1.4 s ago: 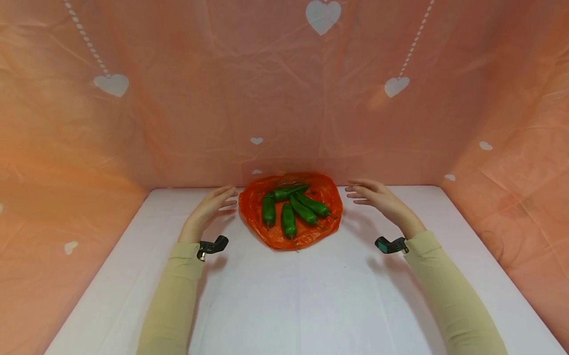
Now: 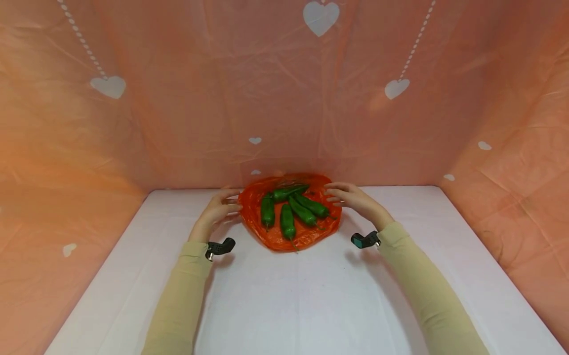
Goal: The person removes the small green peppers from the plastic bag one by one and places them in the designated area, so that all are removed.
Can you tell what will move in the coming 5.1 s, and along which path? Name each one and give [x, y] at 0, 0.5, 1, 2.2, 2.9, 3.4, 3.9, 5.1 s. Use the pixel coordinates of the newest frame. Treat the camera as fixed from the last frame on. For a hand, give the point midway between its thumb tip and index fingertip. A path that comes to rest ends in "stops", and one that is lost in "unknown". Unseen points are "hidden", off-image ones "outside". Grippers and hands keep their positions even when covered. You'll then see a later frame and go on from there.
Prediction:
right hand: [323, 190] [319, 191] [316, 194] [311, 204] [310, 207] [311, 208] [311, 207] [314, 203]

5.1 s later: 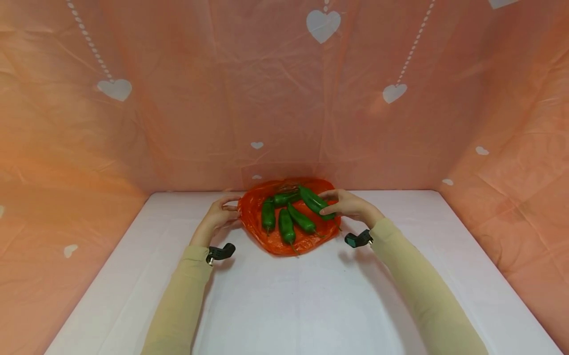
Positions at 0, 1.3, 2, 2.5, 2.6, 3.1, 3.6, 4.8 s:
green pepper: [317, 203] [343, 201] [361, 208] [364, 214] [364, 216] [362, 219] stops
right hand: [315, 206] [340, 202] [359, 210] [361, 216] [361, 217] [359, 218] stops

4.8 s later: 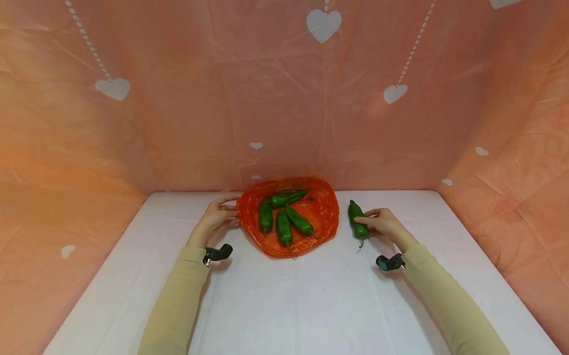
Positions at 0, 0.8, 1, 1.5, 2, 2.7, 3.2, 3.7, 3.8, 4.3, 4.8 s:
right hand: [357, 219] [358, 218] [359, 217] [367, 206] [366, 197] [346, 193] [333, 193] [323, 196] [322, 196] [315, 199] [309, 203]

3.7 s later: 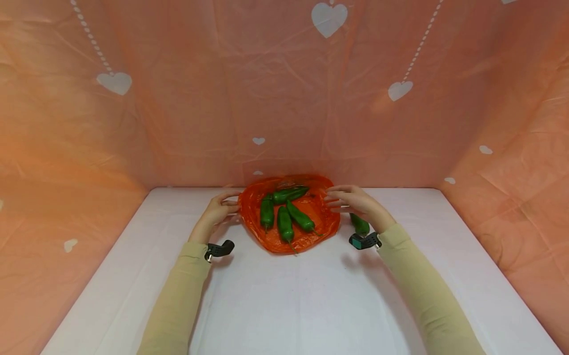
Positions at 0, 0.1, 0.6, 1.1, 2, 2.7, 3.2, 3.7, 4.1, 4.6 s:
right hand: [325, 193] [324, 194] [317, 196] [310, 200] [304, 210] [301, 214] [299, 216] stops

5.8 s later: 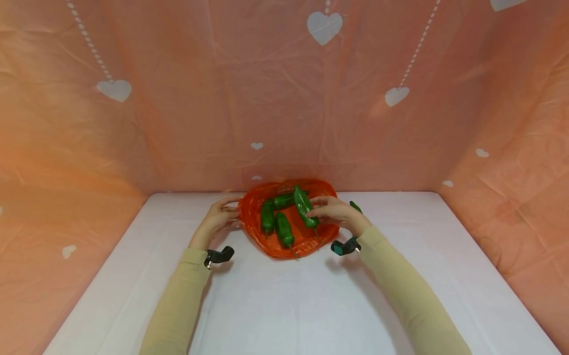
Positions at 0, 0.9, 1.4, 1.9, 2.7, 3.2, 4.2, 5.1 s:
green pepper: [305, 208] [321, 198] [338, 194] [363, 196] [382, 207] [384, 215] [380, 220] [376, 221]
right hand: [304, 209] [320, 199] [338, 195] [363, 196] [384, 207] [385, 215] [380, 220] [375, 220]

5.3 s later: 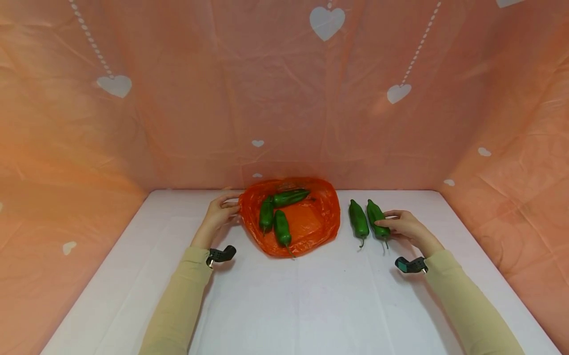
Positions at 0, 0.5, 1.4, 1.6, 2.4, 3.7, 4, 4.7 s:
right hand: [376, 220] [374, 220] [377, 220] [376, 220] [386, 210] [344, 190] [329, 196] [309, 205]

